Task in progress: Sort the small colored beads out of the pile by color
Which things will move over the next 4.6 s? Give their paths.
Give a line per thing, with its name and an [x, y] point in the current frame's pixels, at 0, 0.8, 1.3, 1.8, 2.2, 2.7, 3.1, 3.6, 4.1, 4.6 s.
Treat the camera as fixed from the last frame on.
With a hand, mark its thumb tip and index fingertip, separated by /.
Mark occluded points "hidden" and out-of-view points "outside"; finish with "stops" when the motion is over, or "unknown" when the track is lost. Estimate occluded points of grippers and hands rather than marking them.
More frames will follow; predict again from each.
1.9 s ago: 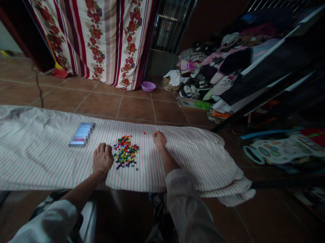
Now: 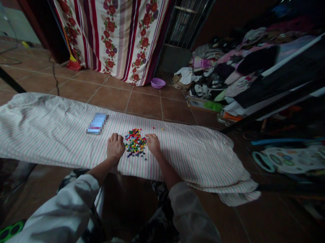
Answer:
white bead: hidden hidden hidden hidden [147, 141] [163, 135] [173, 134] [175, 131] stops
right hand: [148, 139]/[145, 136] [150, 141]/[145, 137] [148, 143]/[144, 139] [145, 143]/[143, 141] [146, 142]/[145, 142] [163, 136]/[161, 134] [173, 134]/[171, 132] [175, 132]/[173, 131] stops

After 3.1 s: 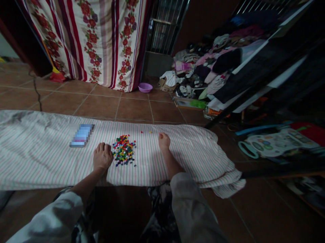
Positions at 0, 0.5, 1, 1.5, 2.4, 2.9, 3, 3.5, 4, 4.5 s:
right hand: [160, 136]/[159, 134] [163, 133]/[161, 132] [163, 133]/[162, 132] [163, 133]/[161, 132] [164, 136]/[162, 133] [155, 141]/[155, 138] [150, 143]/[148, 141] [137, 148]/[135, 146] stops

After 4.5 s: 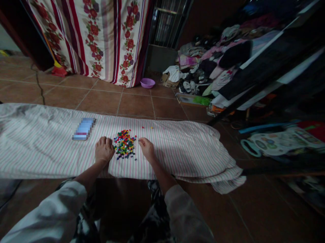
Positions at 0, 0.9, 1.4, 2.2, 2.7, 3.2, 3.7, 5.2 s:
black bead: [139, 141] [167, 131] [172, 129] stops
right hand: [139, 142]/[138, 141] [168, 133]/[167, 131] [173, 130]/[172, 130] [174, 132]/[173, 130] [171, 135]/[170, 132] [139, 151]/[138, 150] [135, 158]/[134, 157] [119, 145]/[117, 146]

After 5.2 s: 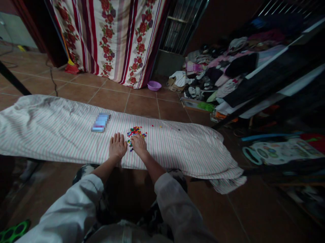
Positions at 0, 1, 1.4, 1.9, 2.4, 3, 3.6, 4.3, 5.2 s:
right hand: [132, 140]/[130, 140] [149, 134]/[147, 132] [155, 133]/[154, 133] [155, 134]/[153, 134] [157, 135]/[155, 134] [152, 137]/[149, 134] [147, 138]/[143, 133] [146, 140]/[141, 136] [146, 138]/[144, 136]

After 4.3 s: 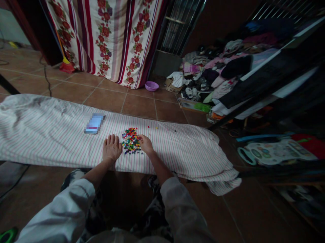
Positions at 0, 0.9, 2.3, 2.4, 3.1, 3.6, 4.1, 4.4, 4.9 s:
light blue bead: hidden [140, 137] [160, 136] stops
orange bead: hidden hidden hidden hidden hidden hidden hidden [137, 140] [154, 141]
right hand: [141, 141]/[137, 138] [141, 139]/[139, 138] [161, 139]/[160, 135] [161, 139]/[160, 135] [143, 144]/[141, 143] [138, 142]/[136, 142] [138, 142]/[136, 142] [138, 141]/[137, 142] [155, 143]/[153, 141]

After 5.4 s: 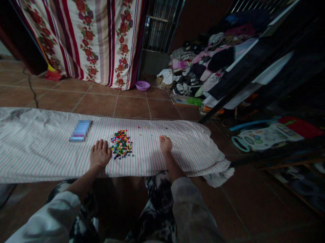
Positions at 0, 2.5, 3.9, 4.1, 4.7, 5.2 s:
small bead: hidden hidden hidden [126, 140] [154, 139] [169, 137]
left hand: [109, 149]/[106, 141] [107, 151]/[106, 149] [107, 150]/[107, 147] stops
right hand: [162, 139]/[160, 137] [125, 157]/[119, 151] [127, 142]/[124, 142] [127, 142]/[125, 141] [156, 141]/[153, 139] [170, 138]/[168, 136]

